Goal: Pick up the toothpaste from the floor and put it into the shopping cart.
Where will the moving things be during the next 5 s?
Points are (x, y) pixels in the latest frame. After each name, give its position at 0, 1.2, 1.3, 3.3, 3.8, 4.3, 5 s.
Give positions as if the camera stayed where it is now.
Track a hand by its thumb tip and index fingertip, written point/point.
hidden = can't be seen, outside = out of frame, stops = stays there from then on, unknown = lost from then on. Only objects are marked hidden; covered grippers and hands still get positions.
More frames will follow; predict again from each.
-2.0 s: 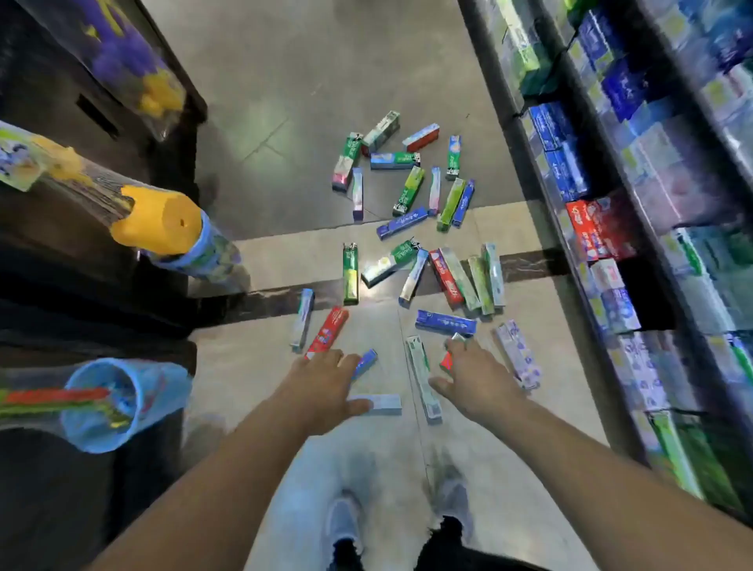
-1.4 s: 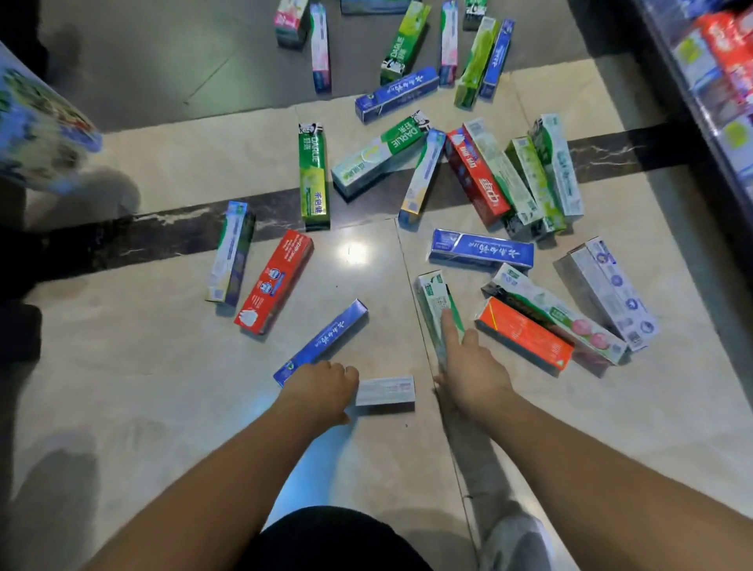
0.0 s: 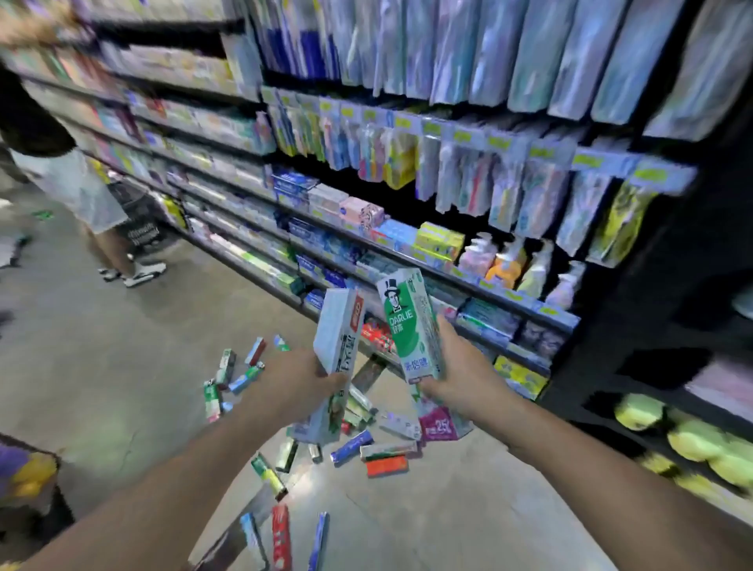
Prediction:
pale blue-white toothpaste box: (332, 365) outside outside outside hidden hidden hidden
green and white Darlie toothpaste box with pink end: (421, 353) outside outside outside hidden hidden hidden
left hand: (346, 373)/(317, 382) outside outside outside outside outside (295, 494)/(263, 490)
right hand: (415, 378)/(434, 305) outside outside outside unknown

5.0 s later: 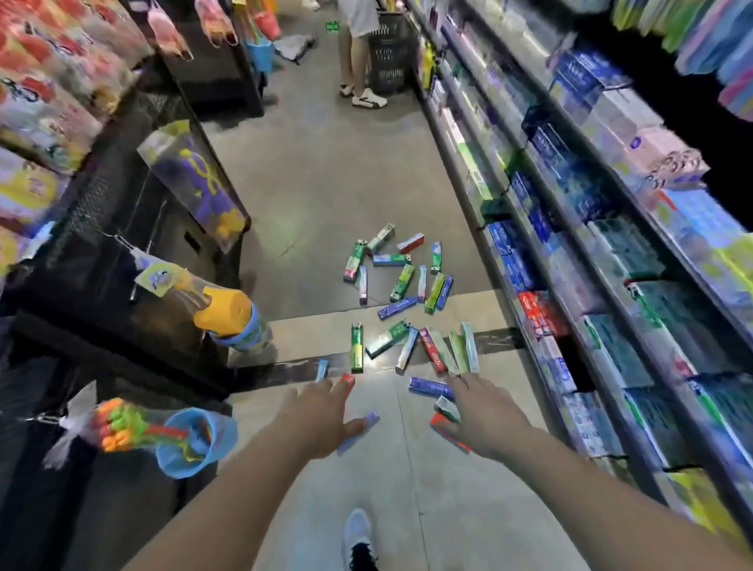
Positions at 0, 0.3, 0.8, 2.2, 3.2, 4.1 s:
slim dark blue toothpaste box: (359, 432) (359, 432) (363, 423) outside hidden outside
orange and light blue toothpaste box: (448, 432) (448, 432) (446, 428) outside hidden outside
left hand: (369, 417)/(345, 382) (373, 408)/(360, 388) (366, 433)/(360, 422) outside unknown
right hand: (430, 417)/(447, 381) (435, 416)/(445, 399) (444, 427)/(446, 422) unknown

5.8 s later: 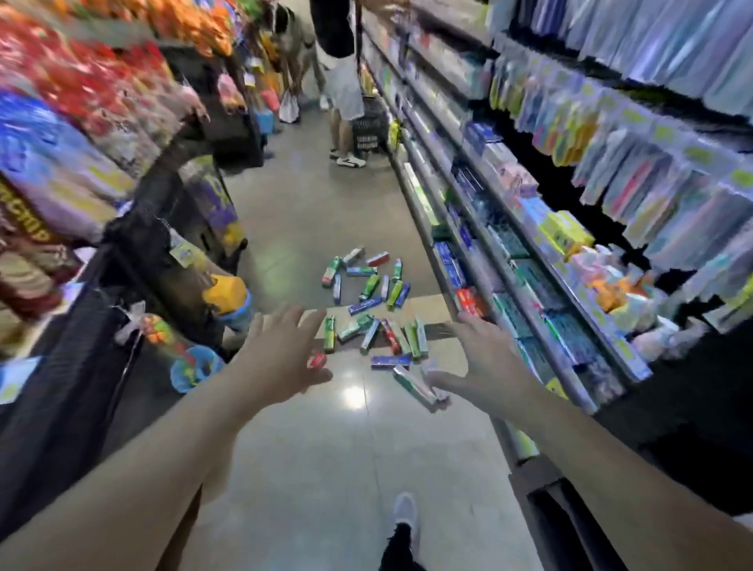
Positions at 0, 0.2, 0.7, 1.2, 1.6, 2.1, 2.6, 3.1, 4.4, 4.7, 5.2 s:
red toothpaste box: (316, 360) (316, 360) (316, 360) (316, 360) (316, 363) (319, 323) (348, 212) (554, 328) outside outside outside
dark blue toothpaste box with white lettering: (391, 361) (391, 361) (391, 361) (391, 361) (388, 361) (363, 321) (388, 229) (589, 392) hidden outside outside
left hand: (338, 369)/(322, 309) (333, 293)/(310, 269) (314, 286)/(303, 278) (319, 329)/(311, 325) (323, 368)/(314, 360) (325, 319)/(316, 313) (355, 208)/(347, 198) (576, 337)/(579, 312) unknown
right hand: (424, 371)/(443, 324) (394, 302)/(410, 283) (360, 292)/(372, 289) (361, 327)/(370, 321) (376, 360)/(377, 354) (357, 322)/(362, 317) (379, 221)/(389, 218) (590, 374)/(606, 382) unknown

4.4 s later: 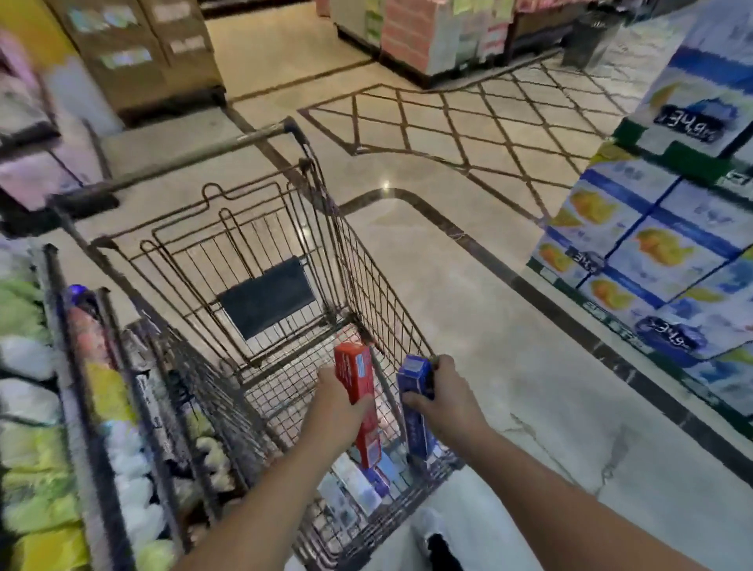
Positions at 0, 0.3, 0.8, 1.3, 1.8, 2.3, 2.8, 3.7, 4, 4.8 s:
red toothpaste box: (359, 404) (380, 407) (380, 433) stops
dark blue toothpaste box with white lettering: (416, 406) (406, 400) (398, 431) stops
left hand: (372, 397)/(349, 378) (385, 403)/(370, 392) (370, 434)/(374, 437) (325, 379)/(288, 378) outside unknown
right hand: (404, 396)/(425, 374) (400, 393)/(402, 376) (391, 424)/(393, 425) (342, 372)/(343, 341) outside unknown

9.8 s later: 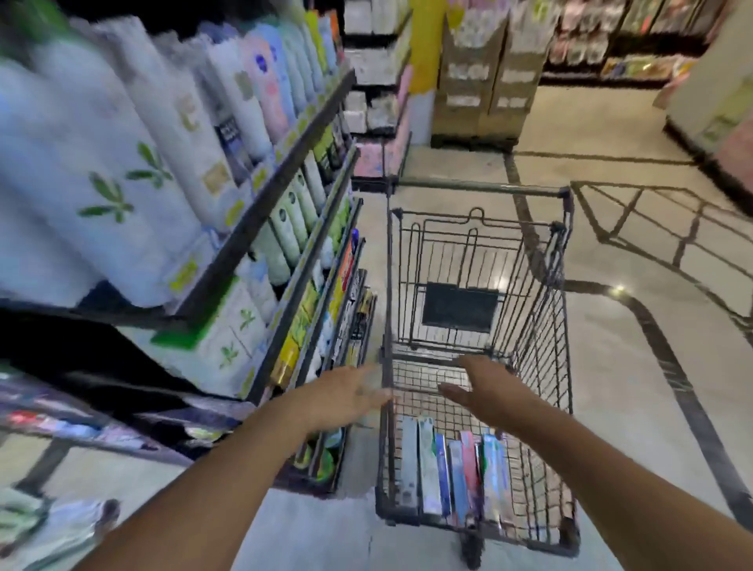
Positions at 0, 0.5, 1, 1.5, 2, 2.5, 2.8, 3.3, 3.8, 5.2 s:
left hand: (392, 390)/(379, 367) outside outside outside outside outside outside outside outside outside
right hand: (436, 387)/(452, 360) outside/(50, 523) outside outside outside outside outside outside outside outside

